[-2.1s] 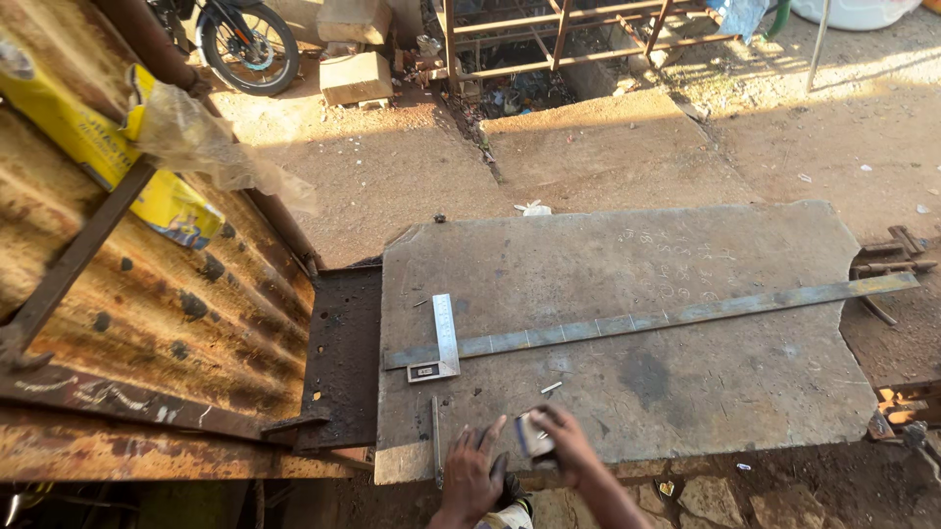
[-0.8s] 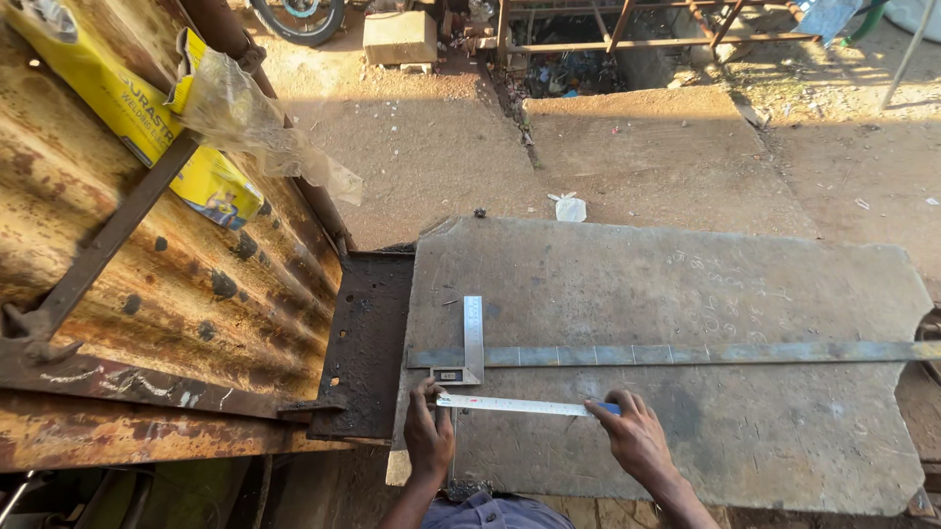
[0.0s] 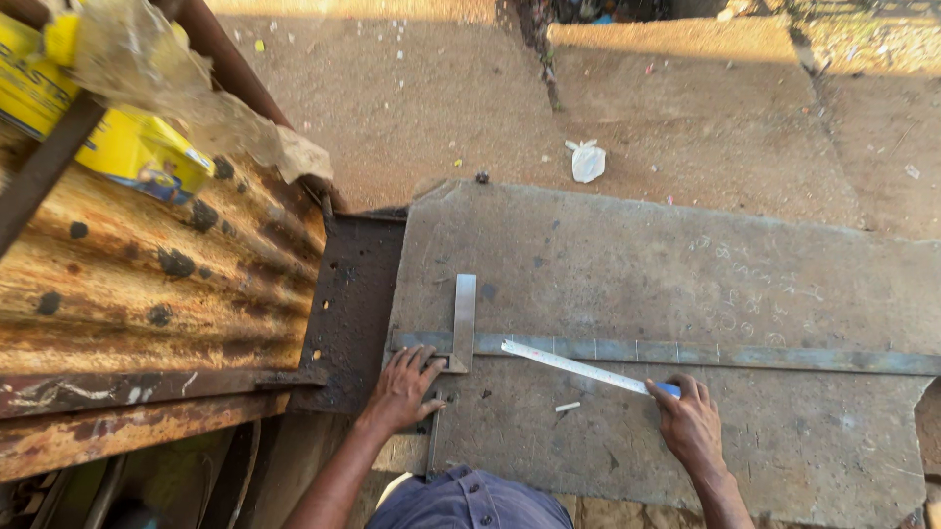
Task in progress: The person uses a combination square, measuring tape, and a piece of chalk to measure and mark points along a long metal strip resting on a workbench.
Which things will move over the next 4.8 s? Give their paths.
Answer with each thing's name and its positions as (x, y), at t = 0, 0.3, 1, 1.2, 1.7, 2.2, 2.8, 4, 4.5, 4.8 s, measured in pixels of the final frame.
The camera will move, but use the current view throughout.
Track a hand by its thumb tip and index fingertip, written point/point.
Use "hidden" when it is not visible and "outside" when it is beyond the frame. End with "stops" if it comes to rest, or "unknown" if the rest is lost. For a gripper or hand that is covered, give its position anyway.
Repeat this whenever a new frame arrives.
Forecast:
white and blue tape measure: (670, 392) (675, 410) (648, 385) (643, 385) (638, 377) (641, 375) (547, 354) (634, 384) stops
left hand: (440, 405)/(440, 361) (439, 410)/(430, 358) (437, 371)/(449, 356) (441, 385)/(448, 362) (441, 386)/(445, 365) (435, 380)/(442, 365) (420, 381)/(433, 366) (433, 389)/(439, 369) stops
right hand: (661, 405)/(650, 385) (663, 420)/(648, 401) (639, 395)/(627, 385) (645, 393)/(623, 379) (640, 390)/(621, 371) (642, 390)/(619, 373) (552, 369)/(530, 352) (631, 393)/(617, 385) (635, 393)/(615, 377) (634, 393)/(615, 377)

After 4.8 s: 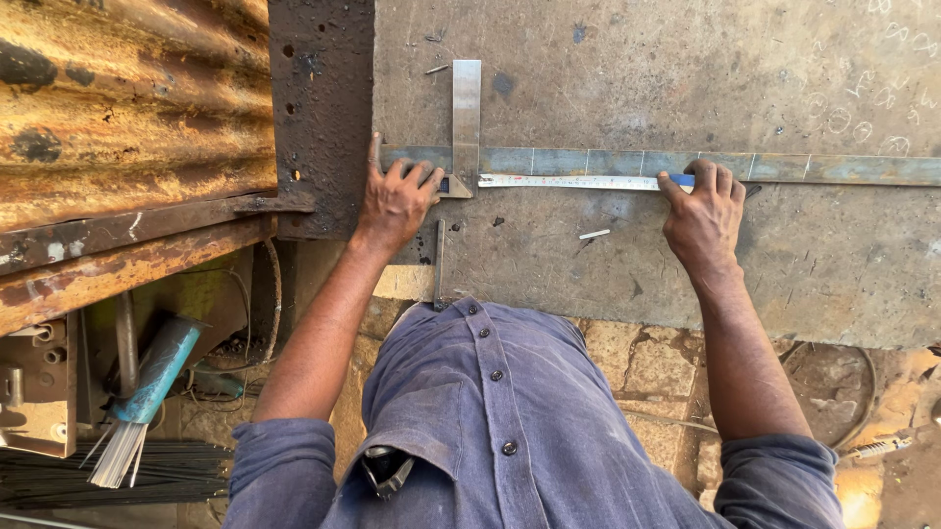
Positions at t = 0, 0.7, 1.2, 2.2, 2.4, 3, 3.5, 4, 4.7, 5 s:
white and blue tape measure: (684, 182) (683, 174) (682, 202) (661, 223) (661, 223) (661, 223) (661, 223) (661, 223) (672, 226) (563, 249)
steel L-shaped square: (465, 135) (474, 137) (508, 135) (488, 140) (452, 132) (415, 149) (408, 151) (411, 150) (396, 167) (396, 167)
small white chalk stick: (594, 234) (594, 234) (594, 234) (594, 234) (572, 211) (469, 157) (456, 146) (489, 177) (529, 216) (529, 216)
left hand: (433, 193)/(439, 174) (433, 194)/(438, 173) (428, 194)/(431, 167) (418, 184)/(417, 156) (404, 184)/(404, 157) (412, 192)/(410, 172) (411, 187)/(415, 167) (417, 184)/(419, 161) (395, 189)/(390, 154) (482, 257)/(483, 222)
right hand: (682, 199)/(661, 178) (680, 195)/(659, 171) (682, 219)/(664, 185) (603, 208)/(588, 184) (587, 213)/(576, 197) (475, 163)/(476, 154) (465, 148)/(464, 144) (481, 212)/(477, 213) (646, 231)/(669, 208) (569, 230)/(575, 216)

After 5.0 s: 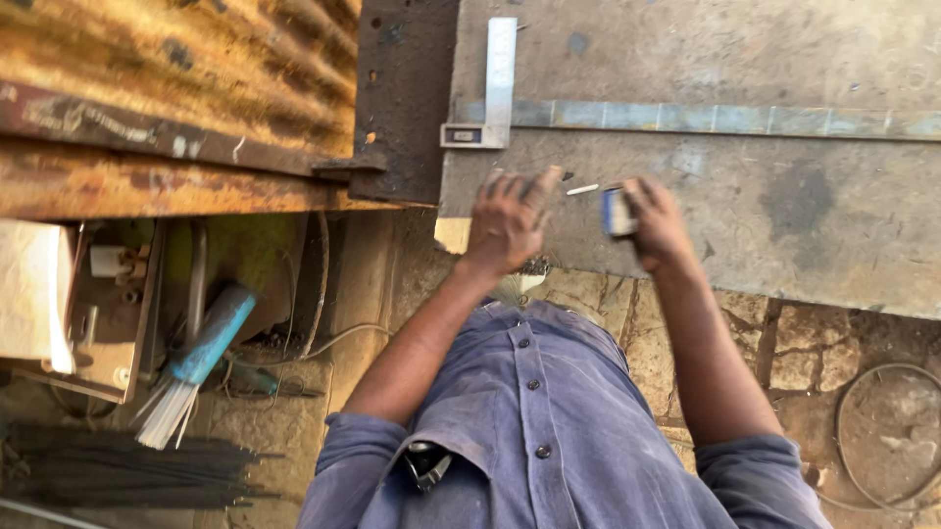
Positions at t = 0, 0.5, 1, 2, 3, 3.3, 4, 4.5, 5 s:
white and blue tape measure: (620, 212) (607, 189) (704, 138) (693, 120) (707, 113) (649, 101) (649, 99) (705, 121) (694, 118)
steel L-shaped square: (498, 91) (498, 91) (493, 58) (501, 43) stops
left hand: (547, 206)/(555, 164) (506, 173)/(503, 151) (466, 134)/(476, 110) (458, 128)/(474, 111) stops
right hand: (630, 190)/(634, 180) (592, 202)/(593, 184) (696, 154)/(680, 141) (696, 136)/(673, 119) (693, 124)/(677, 113) (652, 114)/(631, 101) (648, 112)/(631, 95) (699, 133)/(681, 123) (690, 134)/(672, 118)

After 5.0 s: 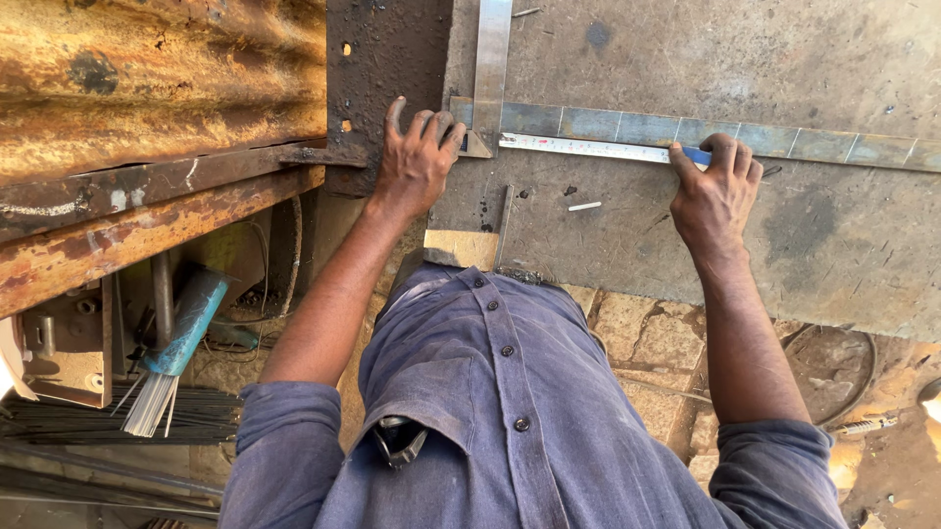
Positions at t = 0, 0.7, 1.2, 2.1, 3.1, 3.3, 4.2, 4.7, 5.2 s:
white and blue tape measure: (698, 157) (718, 175) (667, 206) (684, 198) stops
steel L-shaped square: (490, 81) (492, 77) (511, 68) (512, 42) (498, 63) (491, 65) (474, 49) (399, 23) (485, 42)
small white chalk stick: (585, 206) (585, 206) (585, 206) (603, 174) (517, 81) (512, 82) (526, 170) (620, 228) (799, 218)
long flat metal strip: (882, 150) (882, 150) (882, 150) (882, 150) (882, 150) (882, 150) (882, 150) (882, 150) (918, 129)
left hand: (437, 144)/(459, 125) (443, 143)/(458, 111) (454, 127)/(459, 94) (444, 105)/(449, 72) (453, 112)/(461, 100) (448, 108)/(459, 98) (448, 120)/(448, 92) (435, 108)/(419, 51) (481, 109)/(492, 60)
right hand: (692, 173)/(676, 155) (696, 190)/(692, 158) (668, 220)/(663, 170) (621, 181)/(611, 158) (522, 93)/(523, 82) (520, 90)/(519, 81) (538, 168)/(529, 161) (635, 226)/(627, 220) (819, 205)/(824, 188)

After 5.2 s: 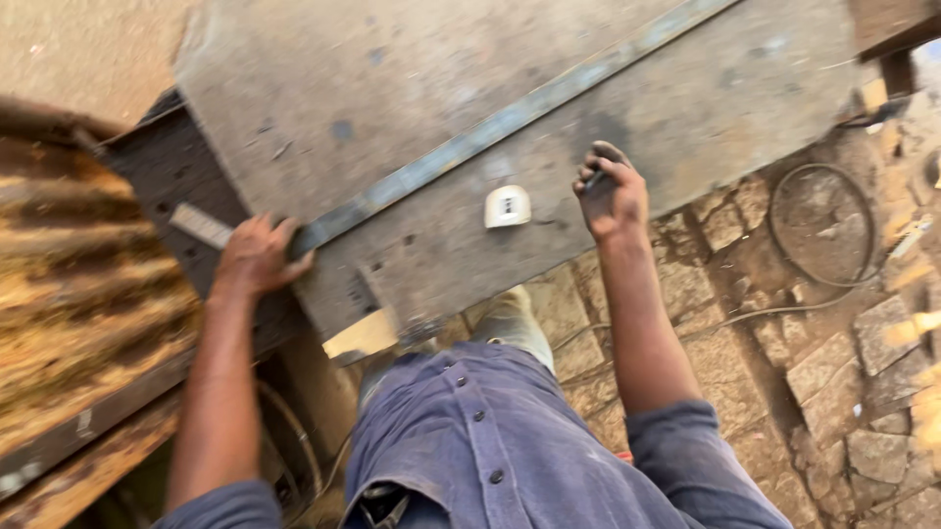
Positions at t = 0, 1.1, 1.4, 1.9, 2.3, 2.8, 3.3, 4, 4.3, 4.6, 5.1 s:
white and blue tape measure: (507, 207) (507, 207) (507, 207) (507, 207) (507, 207) (507, 207) (507, 207) (513, 221) (541, 213) (597, 204) (648, 184)
steel L-shaped square: (210, 229) (210, 229) (210, 229) (210, 229) (210, 229) (210, 229) (210, 229) (245, 231) (234, 242) (230, 225) (548, 133)
long flat metal strip: (588, 73) outside outside outside (416, 161) (514, 171) (626, 104) stops
left hand: (307, 259)/(292, 222) (486, 327)/(466, 307) (528, 252)/(485, 220) (259, 289)/(202, 136) (121, 358)/(110, 236) (285, 283)/(315, 272) (228, 281)/(215, 277) (275, 270)/(251, 258) (271, 269)/(239, 261) (268, 244)/(236, 242) (546, 196)/(539, 173)
right hand: (603, 157)/(599, 142) outside outside (726, 92)/(736, 34) (552, 237)/(528, 181) (552, 196)/(524, 158) (552, 121)/(532, 112) (519, 247)/(502, 202) (535, 237)/(541, 188) (598, 198)/(592, 181) (641, 184)/(639, 160)

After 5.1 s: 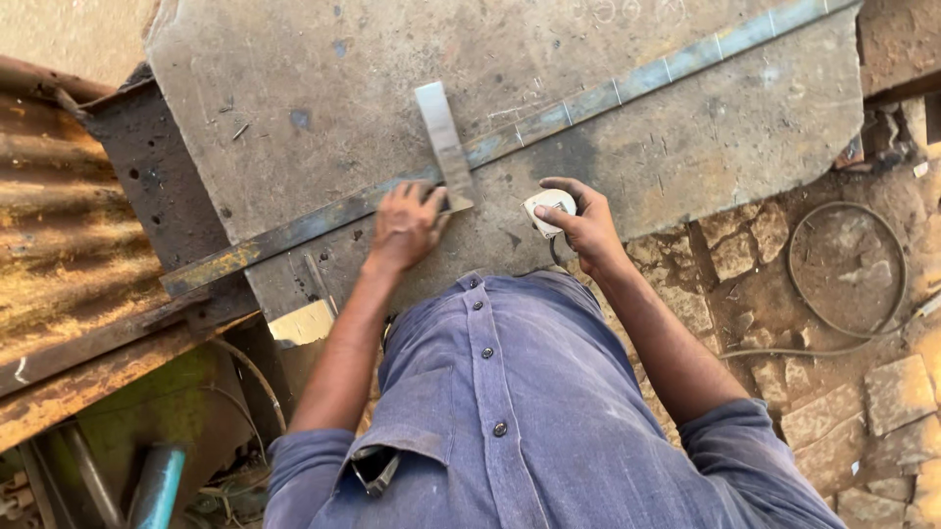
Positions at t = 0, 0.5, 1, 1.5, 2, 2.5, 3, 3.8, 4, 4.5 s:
white and blue tape measure: (550, 212) (507, 206) (611, 135) (598, 123) (593, 119) (589, 116) (589, 130) (534, 180) stops
small white chalk stick: hidden hidden hidden hidden hidden hidden hidden (583, 174) (538, 170) (480, 143)
left hand: (447, 214)/(440, 190) (456, 198)/(448, 180) (448, 210)/(436, 170) (447, 207)/(447, 176) stops
right hand: (537, 212)/(541, 187) (499, 225)/(499, 188) (610, 143)/(591, 137) (607, 139)/(584, 126) (603, 134)/(582, 125) (601, 135)/(580, 124) (594, 159)/(580, 150) (586, 175)/(593, 146) (545, 157)/(542, 143) (481, 151)/(492, 146)

